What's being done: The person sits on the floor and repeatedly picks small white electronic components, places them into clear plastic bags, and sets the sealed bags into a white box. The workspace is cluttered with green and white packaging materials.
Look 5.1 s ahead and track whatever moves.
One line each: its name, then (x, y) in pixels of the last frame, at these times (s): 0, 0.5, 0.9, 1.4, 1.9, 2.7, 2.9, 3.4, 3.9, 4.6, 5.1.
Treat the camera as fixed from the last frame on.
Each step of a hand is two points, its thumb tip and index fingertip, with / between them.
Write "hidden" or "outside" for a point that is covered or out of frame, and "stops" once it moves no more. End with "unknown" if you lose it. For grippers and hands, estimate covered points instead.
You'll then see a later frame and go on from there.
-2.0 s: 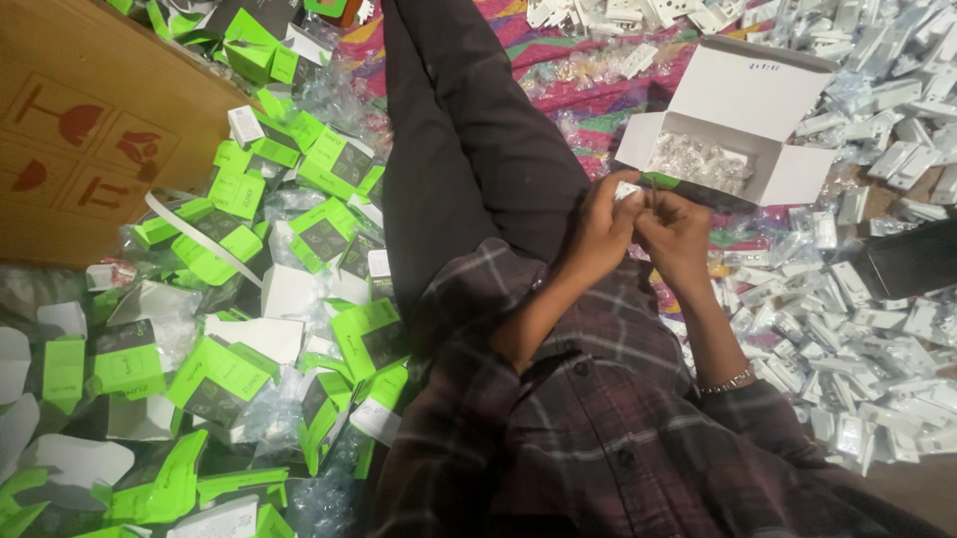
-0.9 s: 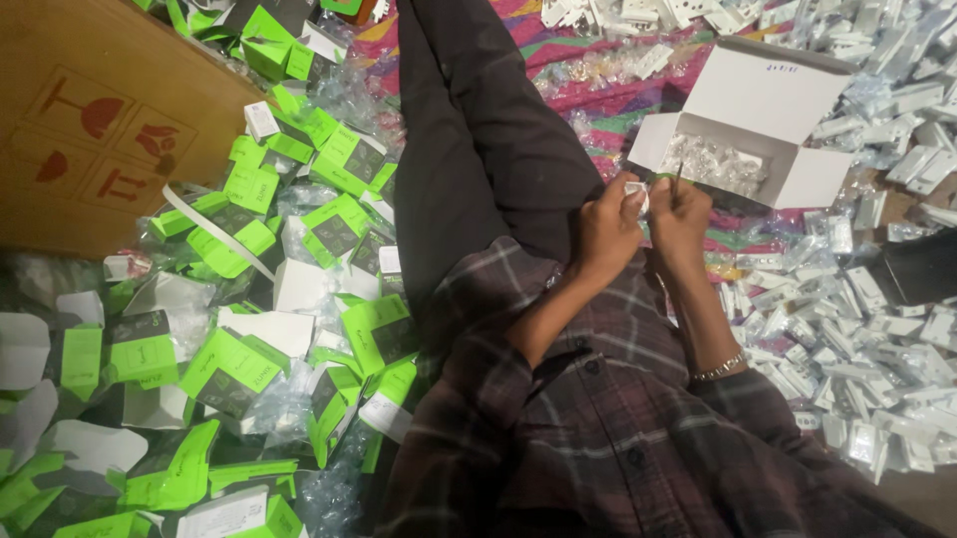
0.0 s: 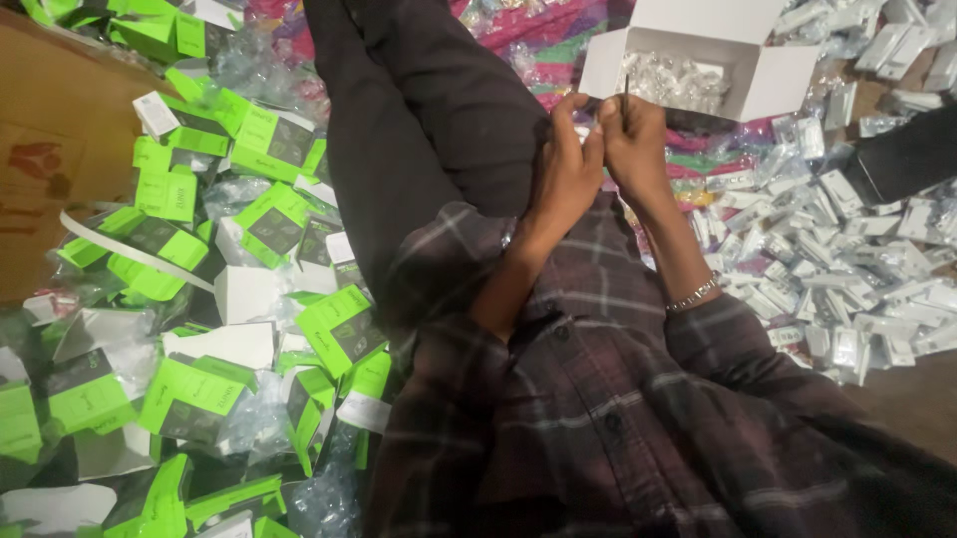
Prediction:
small white switch module: (585, 131) (591, 133) (590, 119) (590, 123) (626, 154) hidden hidden hidden hidden hidden hidden
small white switch module: hidden hidden hidden hidden hidden hidden hidden hidden hidden (629, 148) (580, 138)
thin metal blade tool: (625, 91) (656, 87) hidden hidden hidden hidden hidden hidden hidden hidden hidden
left hand: (599, 131)/(579, 96) (586, 131)/(594, 108) (576, 116)/(589, 115) (583, 119)/(592, 119) (626, 145)/(608, 160) (623, 136)/(623, 143) (621, 136)/(629, 122) (605, 131)/(616, 125) (606, 134)/(617, 124) (604, 141)/(625, 119) (558, 107)/(589, 122)
right hand: (604, 99)/(599, 125) (630, 82)/(619, 104) (604, 136)/(612, 122) (732, 171)/(726, 175) (629, 179)/(623, 144) (671, 131)/(673, 114) (648, 237)/(634, 191) (673, 283)/(650, 254) (676, 292)/(640, 261) (621, 162)/(617, 130) (680, 198)/(687, 161)

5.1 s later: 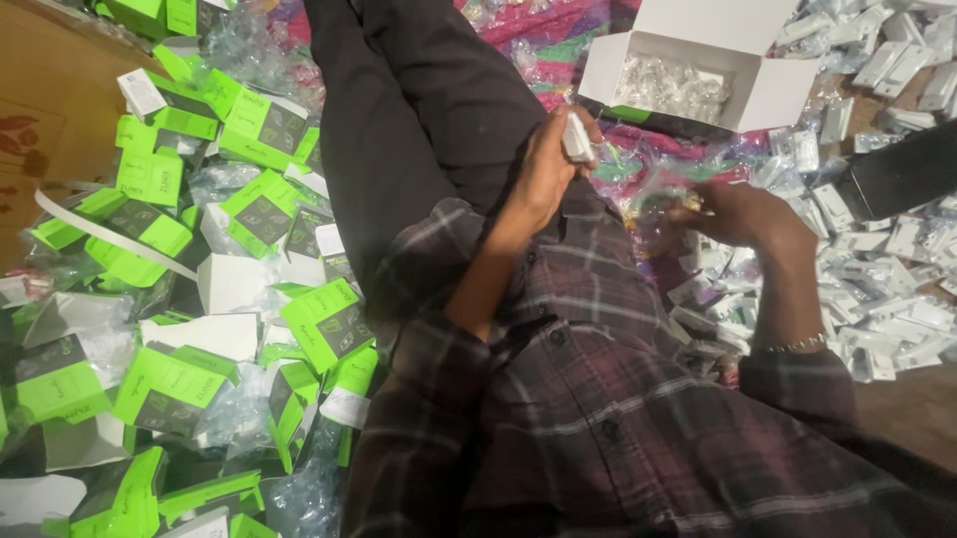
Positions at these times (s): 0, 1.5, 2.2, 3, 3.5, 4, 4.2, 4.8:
small white switch module: (577, 139) (560, 151) (583, 130) (570, 129) (578, 132) (582, 139) (591, 137) (600, 158)
left hand: (557, 106)/(588, 124) (541, 113)/(581, 130) (588, 129)/(578, 112) (590, 136)/(577, 112) (593, 139)/(584, 107) (594, 139)/(594, 113) (590, 150)/(595, 107) (596, 143)/(602, 155)
right hand: (673, 204)/(682, 167) (570, 168)/(575, 152) (607, 143)/(607, 133) (591, 134)/(591, 128) (616, 121)/(605, 139) (617, 116)/(604, 132) (619, 110)/(604, 126) (601, 158)/(601, 136)

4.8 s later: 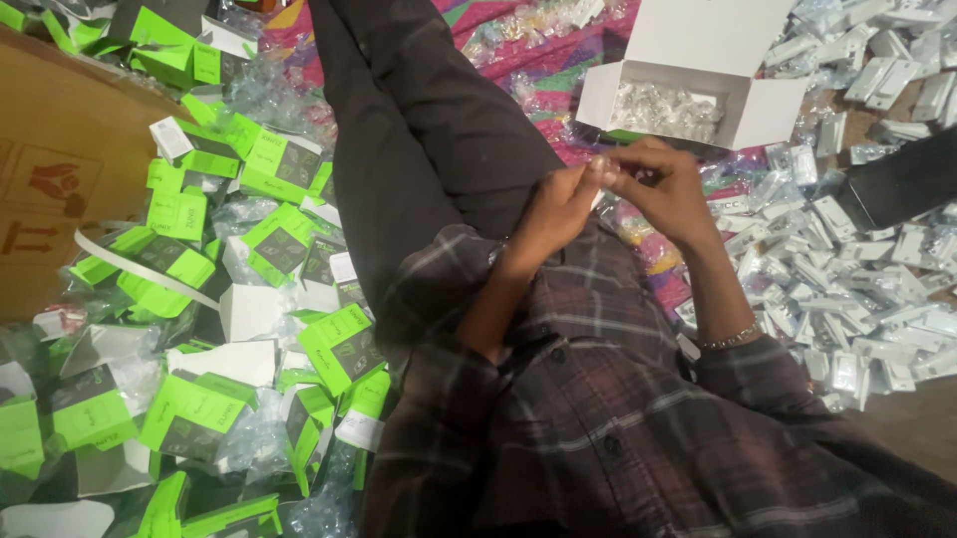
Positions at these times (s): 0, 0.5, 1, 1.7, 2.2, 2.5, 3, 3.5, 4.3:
small white switch module: (603, 179) (587, 180) (598, 185) (603, 180) (587, 155) (629, 217) hidden hidden hidden
left hand: (598, 165)/(605, 177) (610, 177)/(611, 156) (612, 179)/(592, 124) (626, 185)/(630, 159) (588, 150)/(585, 134) (592, 151)/(585, 122) (592, 154)/(600, 136) (581, 162)/(587, 149) (572, 151)/(573, 130)
right hand: (604, 180)/(602, 158) (704, 139)/(698, 138) (612, 175)/(610, 165) (661, 136)/(654, 159) (630, 198)/(633, 146) (644, 236)/(633, 217) (651, 210)/(655, 178) (673, 224)/(670, 207) (610, 186)/(617, 169)

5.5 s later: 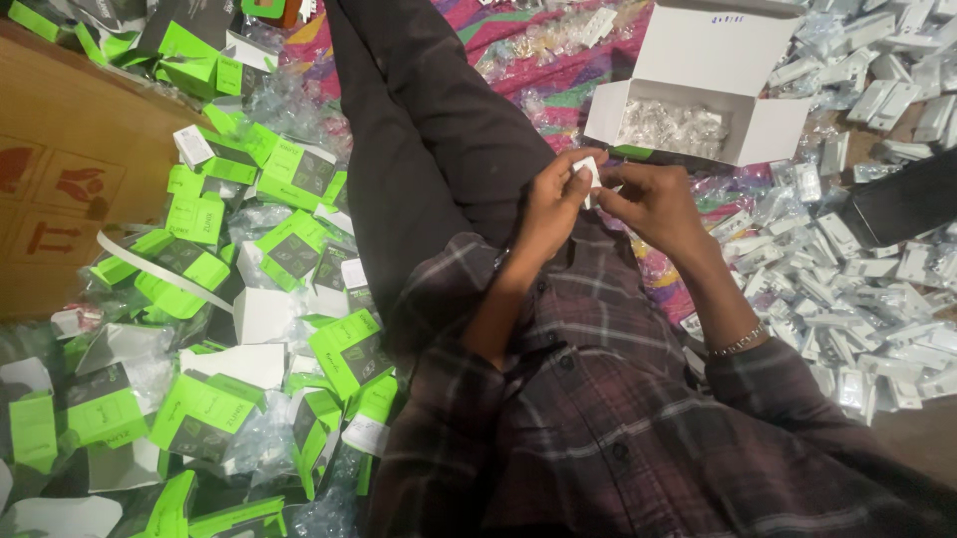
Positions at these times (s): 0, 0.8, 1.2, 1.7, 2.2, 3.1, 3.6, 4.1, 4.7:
right hand: (599, 191)/(601, 178) (600, 201)/(601, 194) (605, 203)/(605, 189) (603, 203)/(610, 200) (628, 179)/(624, 161) (604, 209)/(611, 207) (598, 194)/(605, 183) (598, 195)/(600, 184) (628, 159)/(619, 158)

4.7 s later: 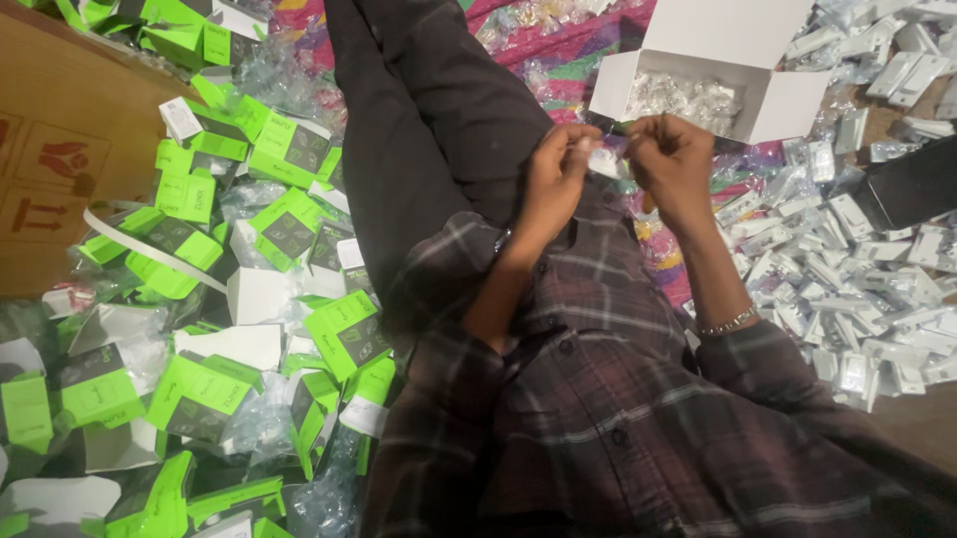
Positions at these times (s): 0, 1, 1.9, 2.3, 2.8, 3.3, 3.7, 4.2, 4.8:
small white switch module: (604, 161) (602, 153) (596, 141) (551, 130) (548, 128) (560, 134) (591, 136) (650, 184) hidden
left hand: (588, 142)/(600, 135) (606, 162)/(602, 147) (587, 143)/(598, 132) (537, 126)/(563, 139) (550, 128)/(557, 117) (554, 129)/(578, 122) (600, 150)/(602, 125) (641, 216)/(637, 133) (613, 159)/(616, 130)
right hand: (634, 136)/(624, 134) (617, 160)/(617, 138) (617, 145)/(620, 161) (583, 198)/(597, 197) (615, 183)/(609, 166) (596, 168)/(599, 156) (718, 120)/(724, 112) (644, 202)/(663, 222) (662, 185)/(670, 162)

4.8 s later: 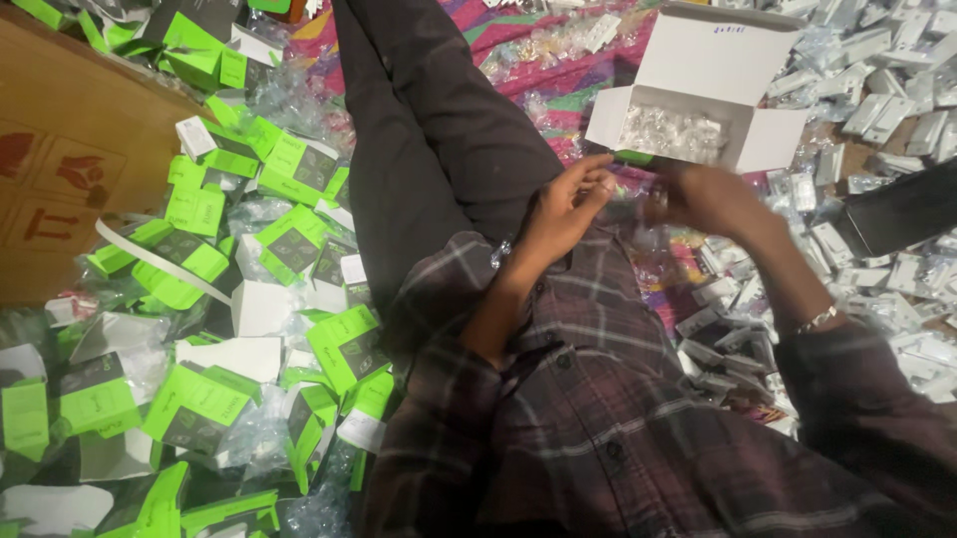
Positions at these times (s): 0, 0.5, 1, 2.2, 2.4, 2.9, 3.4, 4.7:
thin metal blade tool: hidden hidden hidden hidden (598, 182) hidden hidden (607, 163)
left hand: (608, 186)/(611, 159) (604, 191)/(608, 169) (610, 187)/(612, 164) (577, 165)/(599, 169) (578, 165)/(599, 169) (570, 164)/(589, 161) (580, 168)/(595, 167) (577, 164)/(577, 149)
right hand: (655, 212)/(663, 190) (706, 263)/(719, 242) (691, 265)/(693, 229) (603, 190)/(601, 180) (604, 188)/(605, 178) (610, 212)/(608, 201) (590, 191)/(595, 187) (587, 177)/(582, 184)

